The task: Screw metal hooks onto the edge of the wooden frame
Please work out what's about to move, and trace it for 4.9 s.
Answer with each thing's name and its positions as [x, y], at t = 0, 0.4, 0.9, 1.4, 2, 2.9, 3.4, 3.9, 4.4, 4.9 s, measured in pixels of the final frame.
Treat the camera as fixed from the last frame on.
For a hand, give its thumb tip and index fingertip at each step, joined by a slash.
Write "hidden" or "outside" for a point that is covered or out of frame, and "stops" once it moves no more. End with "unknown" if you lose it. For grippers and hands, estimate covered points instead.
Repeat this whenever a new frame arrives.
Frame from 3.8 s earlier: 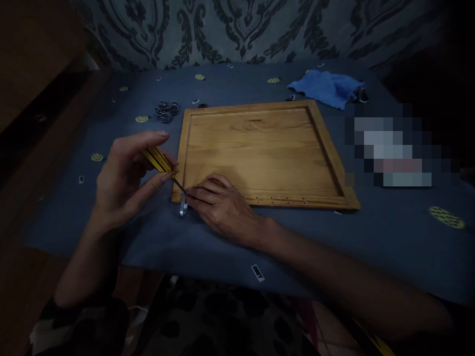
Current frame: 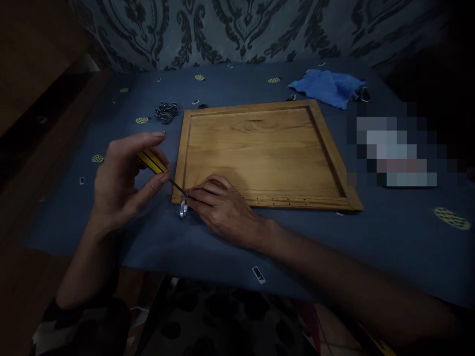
yellow and black screwdriver: [159, 167] [162, 170] [161, 167] [155, 165] [160, 167] [156, 162] stops
left hand: [173, 180]/[161, 135] [176, 186]/[161, 139] [175, 180]/[160, 137] [172, 178]/[147, 130] [175, 185]/[154, 138] [175, 184]/[141, 129] unknown

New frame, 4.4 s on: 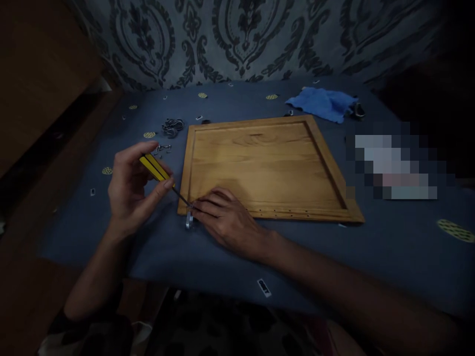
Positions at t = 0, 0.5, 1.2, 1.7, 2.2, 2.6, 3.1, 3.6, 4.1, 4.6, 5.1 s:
yellow and black screwdriver: [163, 176] [165, 177] [171, 181] [175, 182] [155, 175] [171, 179] stops
left hand: [180, 186]/[157, 143] [179, 182]/[164, 147] [187, 199]/[169, 158] [186, 195]/[175, 161] [172, 185]/[139, 146] [186, 197]/[165, 156] [188, 198]/[168, 159] [187, 198]/[165, 158] [187, 200]/[168, 158] [184, 197]/[164, 150] [187, 198]/[166, 153]

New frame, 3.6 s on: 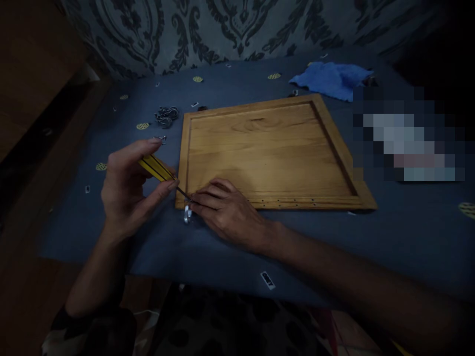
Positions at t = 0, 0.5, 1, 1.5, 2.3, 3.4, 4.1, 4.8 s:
left hand: [182, 192]/[151, 147] [182, 193]/[154, 146] [179, 191]/[150, 137] [181, 192]/[150, 140] [174, 183]/[145, 140] [181, 192]/[149, 152] [177, 190]/[141, 144] [172, 183]/[145, 145]

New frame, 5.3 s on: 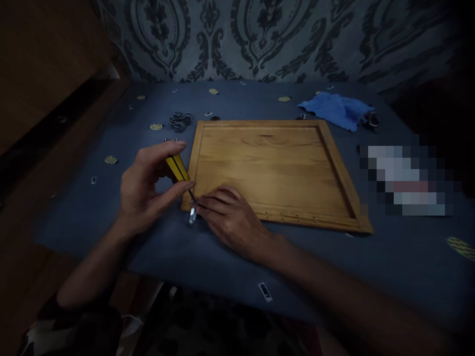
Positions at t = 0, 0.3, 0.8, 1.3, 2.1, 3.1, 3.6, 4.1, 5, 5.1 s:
yellow and black screwdriver: [181, 174] [182, 174] [170, 168] [179, 172] [185, 175] stops
left hand: [191, 186]/[180, 146] [189, 187]/[179, 148] [179, 175]/[162, 135] [187, 183]/[180, 144] [190, 189]/[185, 152] [190, 188]/[181, 150] [193, 186]/[182, 146] [194, 182]/[189, 143] [196, 190]/[178, 147] [197, 193]/[177, 149]

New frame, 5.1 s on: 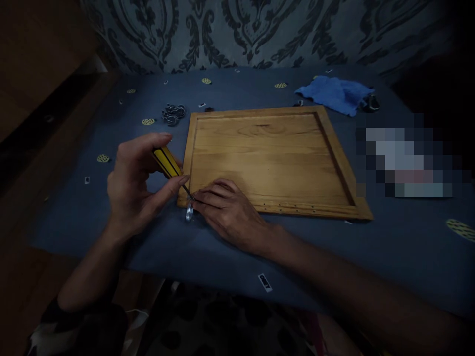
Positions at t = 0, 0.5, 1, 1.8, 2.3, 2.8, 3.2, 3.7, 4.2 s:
yellow and black screwdriver: [173, 169] [178, 175] [162, 165] [172, 170] [174, 171] [173, 174] [173, 174] [173, 171] [170, 170]
left hand: [190, 188]/[163, 141] [186, 188]/[183, 149] [179, 175]/[161, 133] [186, 178]/[176, 139] [190, 190]/[171, 141] [181, 188]/[171, 149] [184, 190]/[172, 147] [179, 180]/[173, 141] [180, 178]/[168, 138]

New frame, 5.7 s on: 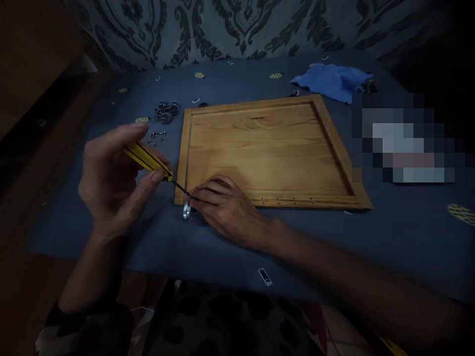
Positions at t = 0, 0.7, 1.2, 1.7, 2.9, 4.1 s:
yellow and black screwdriver: [157, 166] [165, 168] [169, 170] [155, 163] [166, 169] [163, 167]
left hand: [166, 176]/[143, 133] [171, 179]/[157, 141] [176, 181]/[162, 145] [169, 173]/[146, 128] [173, 177]/[158, 136] [171, 174]/[151, 135]

